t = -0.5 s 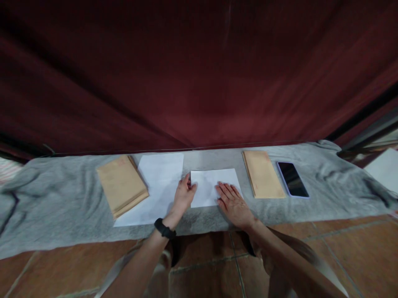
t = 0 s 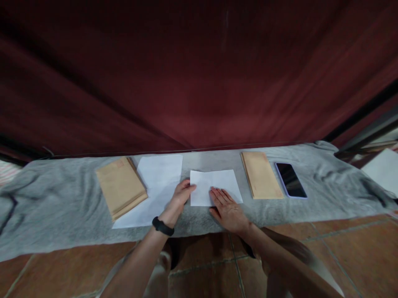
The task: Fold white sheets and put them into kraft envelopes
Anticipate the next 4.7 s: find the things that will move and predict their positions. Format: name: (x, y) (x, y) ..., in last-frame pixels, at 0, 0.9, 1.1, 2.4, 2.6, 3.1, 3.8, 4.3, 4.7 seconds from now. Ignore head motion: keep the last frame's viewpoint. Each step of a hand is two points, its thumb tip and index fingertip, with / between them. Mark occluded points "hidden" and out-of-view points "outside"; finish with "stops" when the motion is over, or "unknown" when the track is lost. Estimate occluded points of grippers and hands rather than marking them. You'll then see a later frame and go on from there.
folded white paper sheet: (215, 188) (223, 173) (221, 177) (221, 185) (221, 183) (216, 187) stops
left hand: (198, 187)/(196, 185) (210, 184)/(208, 178) (208, 184)/(205, 177) (206, 195)/(205, 195) (209, 197)/(208, 196) (212, 207)/(211, 206) (226, 190)/(221, 176) (216, 181)/(210, 169) (218, 181)/(217, 170)
right hand: (212, 209)/(209, 192) (233, 178)/(231, 176) (233, 180)/(233, 178) (238, 173)/(238, 171) unknown

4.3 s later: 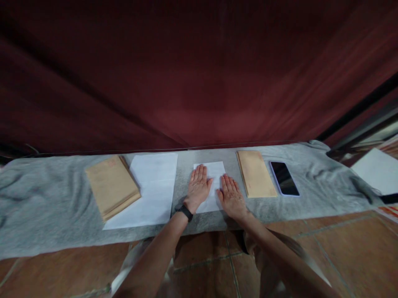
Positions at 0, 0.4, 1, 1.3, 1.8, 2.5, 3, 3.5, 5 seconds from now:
left hand: (211, 180)/(205, 168) (213, 180)/(212, 169) (219, 175)/(217, 165) (213, 176)/(209, 165) (209, 188)/(204, 174) (217, 213)/(218, 200) (206, 207)/(213, 196) (204, 209)/(211, 199) (200, 191)/(200, 192)
right hand: (219, 191)/(222, 177) (224, 192)/(224, 179) (223, 195)/(224, 182) (224, 196)/(225, 182) (226, 197)/(228, 184) (226, 197)/(222, 185) (228, 198)/(221, 186) (241, 207)/(223, 199) (226, 185)/(226, 190)

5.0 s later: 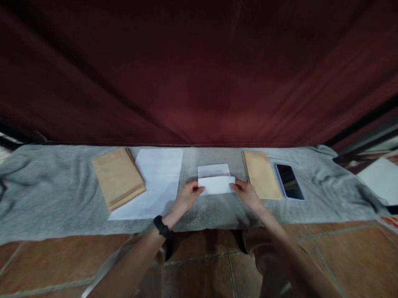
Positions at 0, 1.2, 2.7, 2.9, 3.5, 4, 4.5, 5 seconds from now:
left hand: (205, 188)/(204, 190) (201, 177)/(200, 184) (199, 183)/(200, 188) (199, 183)/(200, 187) (199, 182)/(200, 186) (198, 181)/(199, 184) stops
right hand: (231, 185)/(230, 190) (227, 174)/(230, 176) (227, 176)/(231, 178) (227, 176)/(231, 177) (220, 177)/(217, 170) (210, 185)/(210, 174) (211, 186)/(214, 174) (216, 185)/(220, 173)

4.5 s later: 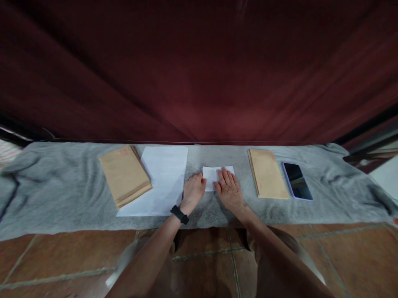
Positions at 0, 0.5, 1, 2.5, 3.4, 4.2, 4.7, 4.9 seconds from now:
left hand: (203, 179)/(203, 180) (203, 180)/(202, 180) (227, 185)/(225, 173) (214, 187)/(214, 173) (210, 184)/(207, 171) (229, 190)/(228, 176) (220, 187)/(220, 174) (217, 185)/(216, 172)
right hand: (217, 184)/(219, 172) (222, 183)/(225, 171) (227, 186)/(226, 172) (214, 180)/(211, 171) (227, 178)/(229, 167) (234, 179)/(235, 168) (223, 185)/(222, 172) (225, 185)/(227, 172)

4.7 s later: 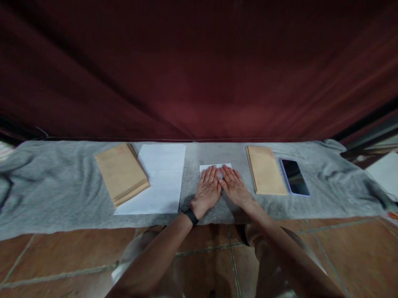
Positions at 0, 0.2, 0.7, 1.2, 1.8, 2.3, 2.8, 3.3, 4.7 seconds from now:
folded white paper sheet: (216, 176) (216, 176) (216, 176) (217, 176) (232, 163) (218, 179) (215, 184) stops
left hand: (218, 184)/(218, 171) (215, 183)/(214, 169) (206, 179)/(204, 166) (200, 173)/(197, 164) (207, 166)/(207, 162) (208, 179)/(209, 170) (204, 178)/(209, 172) (204, 175)/(210, 168) (213, 189)/(209, 175)
right hand: (221, 182)/(220, 170) (223, 182)/(225, 169) (227, 181)/(230, 168) (216, 190)/(217, 174) (234, 169)/(228, 163) (233, 175)/(232, 171) (231, 182)/(229, 173) (225, 181)/(223, 170) (225, 187)/(225, 173)

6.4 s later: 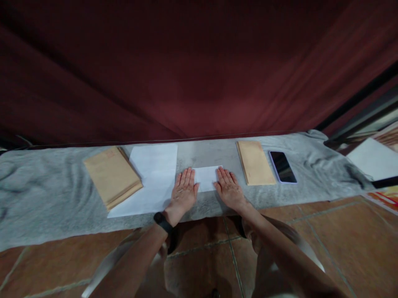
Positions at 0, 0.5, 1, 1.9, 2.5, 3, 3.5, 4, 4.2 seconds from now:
left hand: (197, 184)/(194, 171) (215, 185)/(213, 172) (208, 183)/(206, 170) (203, 183)/(203, 170) (199, 182)/(196, 169) (194, 181)/(191, 167) (217, 197)/(215, 181) (218, 204)/(212, 187) (216, 204)/(211, 186)
right hand: (216, 184)/(218, 170) (218, 184)/(218, 171) (217, 182)/(217, 170) (215, 182)/(214, 170) (221, 181)/(221, 169) (224, 180)/(223, 169) (218, 181)/(216, 169) (208, 185)/(205, 174) (210, 183)/(208, 172)

